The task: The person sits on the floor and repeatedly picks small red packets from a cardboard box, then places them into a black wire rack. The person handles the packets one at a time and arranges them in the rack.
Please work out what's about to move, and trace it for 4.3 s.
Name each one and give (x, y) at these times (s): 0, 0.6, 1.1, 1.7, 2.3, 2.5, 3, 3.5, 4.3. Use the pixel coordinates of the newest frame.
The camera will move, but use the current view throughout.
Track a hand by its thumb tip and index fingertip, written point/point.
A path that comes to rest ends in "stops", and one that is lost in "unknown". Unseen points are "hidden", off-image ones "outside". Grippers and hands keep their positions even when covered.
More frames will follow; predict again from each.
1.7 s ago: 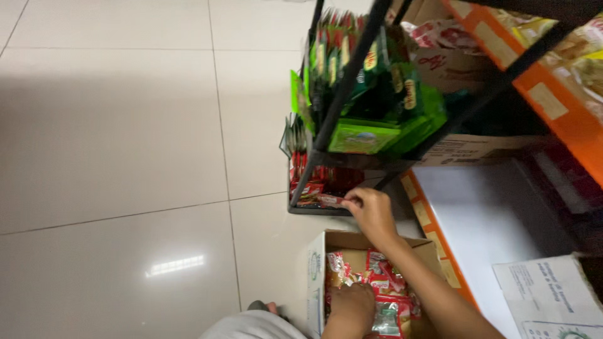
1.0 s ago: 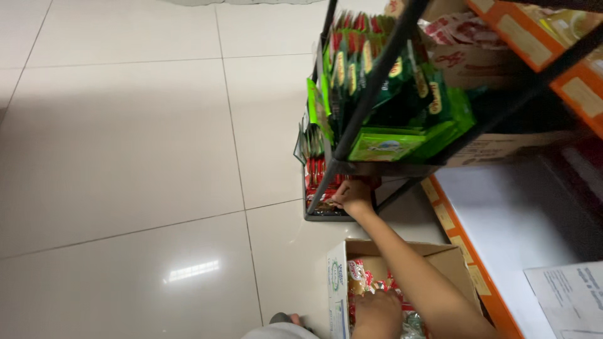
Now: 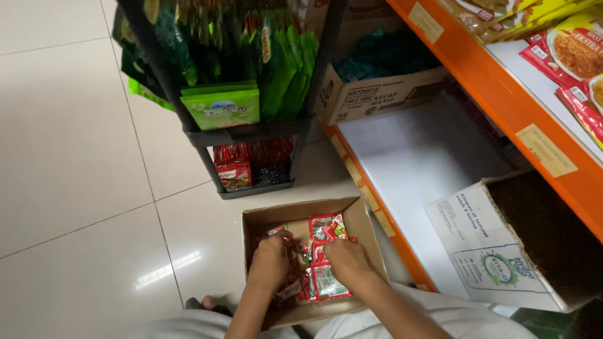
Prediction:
red Royco seasoning packet: (323, 251) (324, 253) (324, 252) (321, 241) (322, 231) (324, 248) (312, 268) (303, 265) (304, 270)
left hand: (276, 256)/(292, 239) (282, 253)/(296, 238) (290, 253)/(297, 238) (327, 262)/(318, 229) (315, 245)/(315, 238) (306, 243)/(307, 248) (305, 271)/(301, 270) (288, 261)/(287, 257) (294, 267)/(289, 270)
right hand: (349, 260)/(337, 263) (349, 265)/(337, 267) (348, 267)/(336, 270) (327, 236)/(327, 234) (333, 235)/(329, 234) (321, 262)/(323, 264) (320, 272)/(319, 231) (306, 283)/(326, 220) (314, 278)/(338, 227)

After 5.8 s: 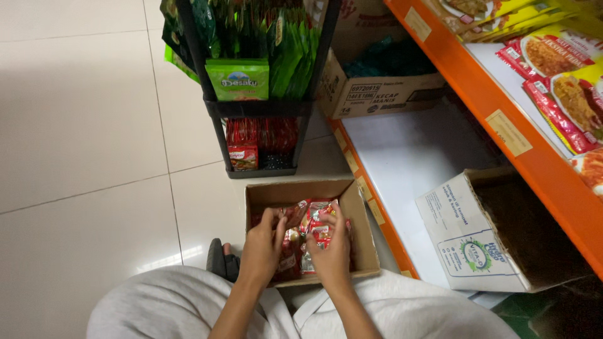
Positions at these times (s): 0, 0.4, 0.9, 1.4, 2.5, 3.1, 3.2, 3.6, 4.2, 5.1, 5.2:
red Royco seasoning packet: (297, 217) (299, 224) (299, 229) (301, 235) (290, 220) (287, 215) (286, 214) (290, 217) (290, 221) (291, 223) (291, 227)
left hand: (284, 222)/(281, 220) (288, 226)/(284, 226) (285, 227)/(280, 229) (289, 217)/(293, 229) (283, 220)/(281, 230) (279, 219)/(274, 228) (278, 218)/(273, 228) (284, 226)/(278, 230) (283, 217)/(290, 221) (305, 232)/(298, 220) (303, 231)/(296, 217)
right hand: (309, 237)/(334, 204) (303, 241)/(329, 200) (305, 232)/(330, 202) (309, 227)/(308, 225) (307, 236)/(319, 218) (288, 244)/(339, 207) (299, 234)/(338, 204) (300, 231)/(336, 208) (304, 234)/(313, 221) (308, 233)/(319, 214) (309, 236)/(320, 214)

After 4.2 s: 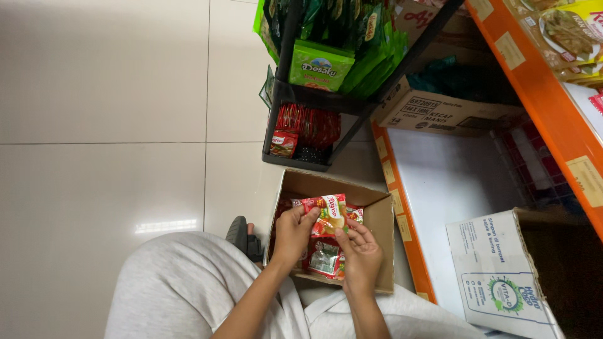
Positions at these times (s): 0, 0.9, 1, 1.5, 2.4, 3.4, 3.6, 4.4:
red Royco seasoning packet: (324, 215) (324, 218) (322, 221) (326, 228) (332, 233) (323, 243) (327, 237) (288, 140)
left hand: (318, 209)/(324, 215) (337, 229)/(331, 215) (334, 227)/(328, 212) (334, 226)/(330, 217) (317, 213)/(312, 204) (327, 247)/(323, 242) (329, 236)/(313, 238) (307, 195)/(306, 190)
right hand: (336, 231)/(346, 220) (339, 231)/(353, 215) (338, 234)/(353, 215) (338, 230)/(354, 212) (348, 236)/(360, 220) (331, 232)/(333, 227) (335, 232)/(342, 224) (302, 144)/(294, 140)

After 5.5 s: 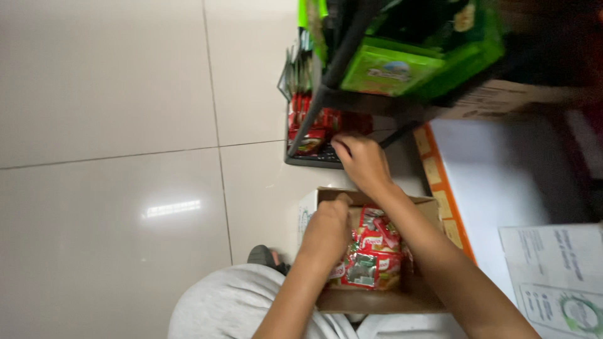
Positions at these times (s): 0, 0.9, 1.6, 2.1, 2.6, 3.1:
red silver-backed seasoning packet: (362, 269) (362, 269) (390, 242) (395, 238) (389, 223) (378, 231)
left hand: (344, 219)/(347, 207) (344, 247)/(342, 240) (402, 283)/(389, 231) (397, 248)/(390, 243) (411, 233)/(409, 225) (384, 238)/(385, 233)
right hand: (334, 142)/(335, 141) (385, 268)/(375, 256) (406, 240)/(413, 247) (408, 246)/(406, 216) (388, 243)/(391, 223) (387, 249)/(401, 218)

